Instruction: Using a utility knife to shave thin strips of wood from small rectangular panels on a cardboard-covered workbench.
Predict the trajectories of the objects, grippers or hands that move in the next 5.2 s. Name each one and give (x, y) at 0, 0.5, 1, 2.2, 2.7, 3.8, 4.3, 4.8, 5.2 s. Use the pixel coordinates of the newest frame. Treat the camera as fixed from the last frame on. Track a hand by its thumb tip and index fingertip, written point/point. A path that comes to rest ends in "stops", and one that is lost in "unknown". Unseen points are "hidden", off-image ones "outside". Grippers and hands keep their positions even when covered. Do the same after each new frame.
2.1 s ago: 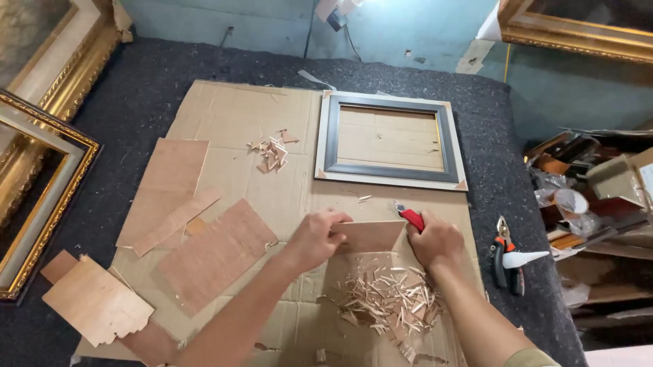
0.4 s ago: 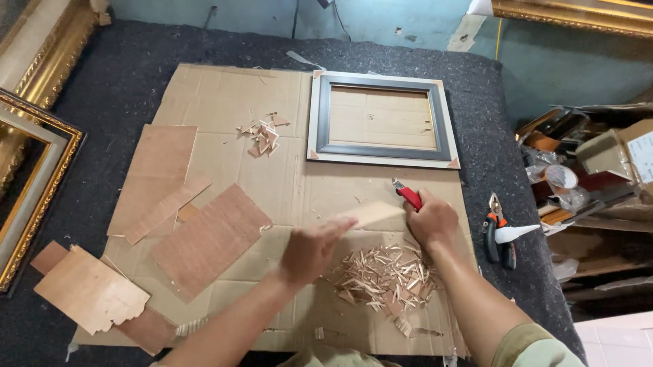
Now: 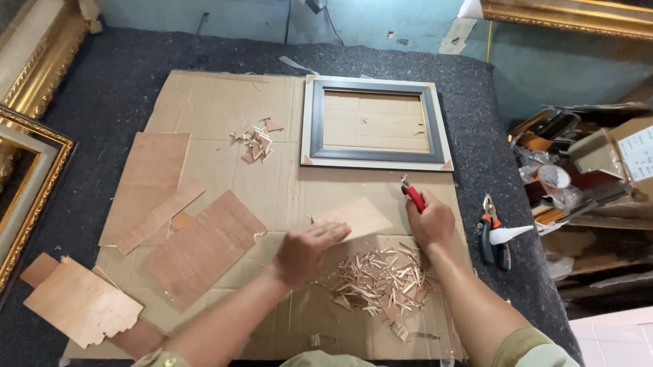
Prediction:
red utility knife: (413, 196) (410, 198) (409, 199) (406, 197) (408, 185) (333, 191) (353, 222) (365, 249) (375, 249)
large rectangular plywood panel: (205, 249) (205, 249) (204, 250) (317, 218) (318, 219) (308, 217) (320, 219) stops
left hand: (334, 238)/(350, 230) (325, 206)/(324, 187) (278, 233)/(262, 199) (331, 251)/(318, 205) (336, 247)/(321, 206) (335, 243)/(320, 208) (339, 244)/(322, 212) stops
right hand: (406, 203)/(414, 210) (403, 205)/(414, 212) (401, 207)/(413, 213) (398, 206)/(413, 211) (400, 191)/(409, 202) (325, 198)/(337, 202) (349, 231)/(361, 241) (363, 254)/(374, 265) (369, 255)/(377, 270)

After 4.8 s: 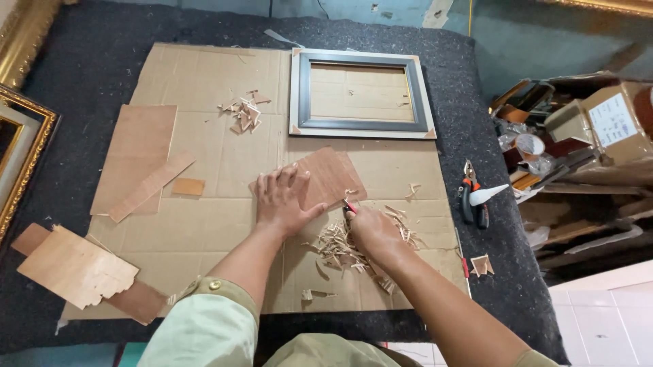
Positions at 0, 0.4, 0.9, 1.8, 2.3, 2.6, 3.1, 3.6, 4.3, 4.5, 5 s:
red utility knife: (349, 209) (357, 205) (373, 163) (370, 174) (331, 179) (339, 180) (355, 185) (331, 165) (327, 171) (334, 181) (344, 189)
large rectangular plywood panel: (306, 187) (307, 186) (314, 187) (179, 224) (140, 229) (152, 228) stops
narrow plywood strip: hidden hidden hidden (330, 169) (290, 181) (309, 196) (324, 168) (316, 172) (319, 176) (325, 173) (328, 172)
left hand: (325, 207)/(308, 177) (326, 206)/(308, 176) (318, 179)/(311, 170) (138, 202)/(136, 201) (184, 203)/(170, 188) (309, 202)/(301, 175) (320, 185)/(317, 172) (319, 183)/(319, 176) stops
right hand: (347, 212)/(358, 224) (352, 210)/(360, 226) (347, 173)/(364, 161) (348, 170)/(354, 176) (314, 183)/(316, 182) (323, 185)/(325, 185) (346, 183)/(344, 194) (323, 162)/(331, 179) (315, 170)/(332, 189) (323, 182)/(335, 202) (345, 186)/(353, 210)

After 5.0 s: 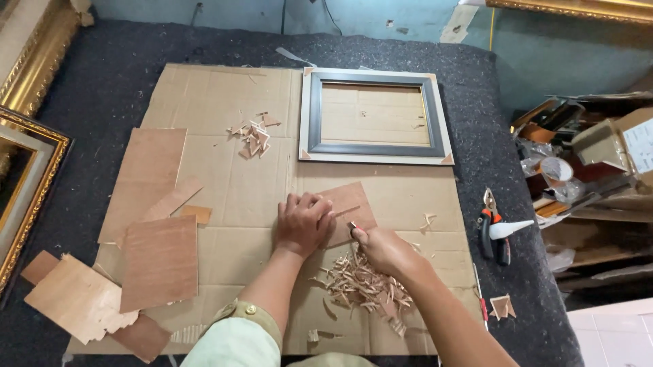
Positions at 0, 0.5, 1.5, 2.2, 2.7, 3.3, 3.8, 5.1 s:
red utility knife: (354, 229) (395, 196) (397, 199) (375, 190) (365, 203) (396, 188) (374, 203) (338, 202)
narrow plywood strip: (338, 204) (338, 200) (331, 201) (334, 208) (329, 220) (322, 208) (335, 198) (325, 204)
small plywood tile: hidden hidden hidden hidden (349, 215) (377, 191) stops
left hand: (331, 214)/(325, 212) (334, 213)/(324, 209) (332, 215)/(321, 197) (341, 222)/(321, 204) (352, 233)/(337, 215) (343, 225)/(332, 199) (336, 220)/(326, 198) (328, 211)/(322, 207)
right hand: (355, 228)/(363, 250) (392, 203)/(404, 199) (389, 208)/(398, 201) (355, 198)/(358, 202) (344, 209)/(345, 217) (376, 197)/(379, 193) (357, 207)/(361, 220) (326, 205)/(341, 215)

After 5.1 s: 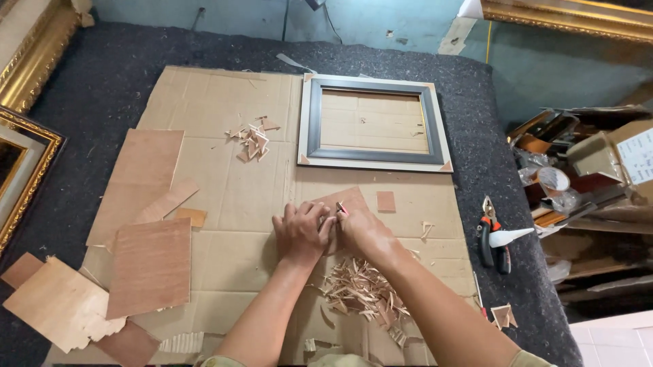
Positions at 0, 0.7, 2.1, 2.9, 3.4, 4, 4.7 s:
red utility knife: (342, 210) (348, 229) (371, 210) (409, 203) (373, 210) (339, 208) (346, 221)
left hand: (331, 219)/(325, 215) (331, 221)/(325, 215) (338, 216)/(339, 213) (334, 224)/(327, 213) (325, 232)/(332, 216) (330, 219)/(326, 222) (337, 221)/(325, 224)
right hand: (330, 213)/(344, 224) (339, 234)/(349, 250) (347, 220)/(365, 224) (393, 207)/(394, 209) (360, 218)/(358, 231) (334, 212)/(343, 222) (342, 223)/(354, 237)

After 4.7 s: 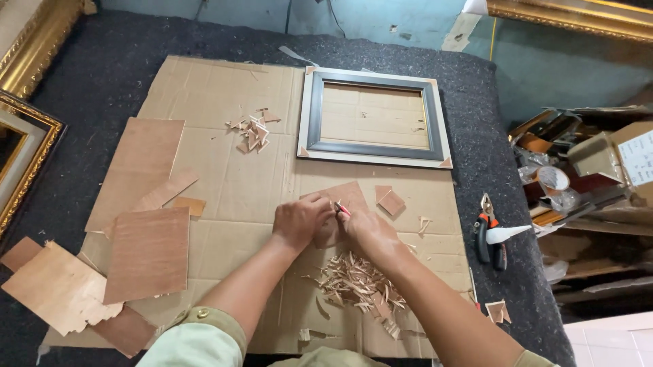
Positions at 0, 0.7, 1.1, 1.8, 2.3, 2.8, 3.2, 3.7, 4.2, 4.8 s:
red utility knife: (343, 211) (356, 230) (363, 211) (346, 196) (341, 195) (339, 196) (353, 218) (359, 230) (374, 191) (373, 208)
narrow plywood strip: (331, 208) (336, 210) (334, 203) (332, 204) (330, 202) (330, 201) (335, 205) (337, 204) (344, 190) (346, 216)
left hand: (335, 211)/(322, 214) (332, 212)/(323, 214) (329, 211)/(330, 200) (328, 209)/(328, 206) (328, 208)/(329, 206) (334, 207)/(327, 204) (336, 207)/(327, 206) (334, 207)/(327, 206) (334, 184)/(339, 193) (342, 219)/(344, 222)
right hand: (338, 213)/(351, 228) (355, 236)/(365, 251) (359, 213)/(357, 237) (341, 200)/(347, 213) (336, 200)/(346, 207) (332, 196)/(341, 207) (347, 224)/(355, 239) (353, 237)/(362, 255) (358, 199)/(360, 199) (354, 211)/(361, 220)

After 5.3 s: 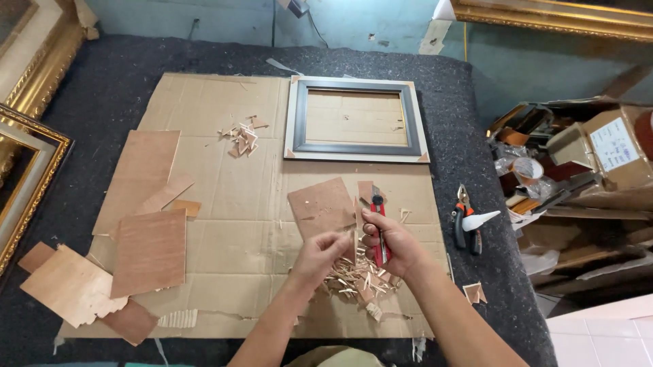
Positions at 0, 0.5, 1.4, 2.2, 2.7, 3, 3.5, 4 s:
red utility knife: (379, 214) (408, 242) (383, 244) (348, 229) (332, 223) stops
narrow plywood strip: (347, 227) (386, 238) (353, 243) (312, 212) stops
left hand: (352, 242)/(352, 247) (390, 250)/(386, 253) (355, 248)/(353, 245) (307, 205)/(314, 219) stops
right hand: (361, 210)/(365, 219) (391, 239)/(393, 247) (352, 251)/(362, 247) (341, 229)/(346, 247) (322, 222)/(335, 232) (321, 224)/(333, 233) (322, 227)/(339, 231) (323, 226)/(340, 233)

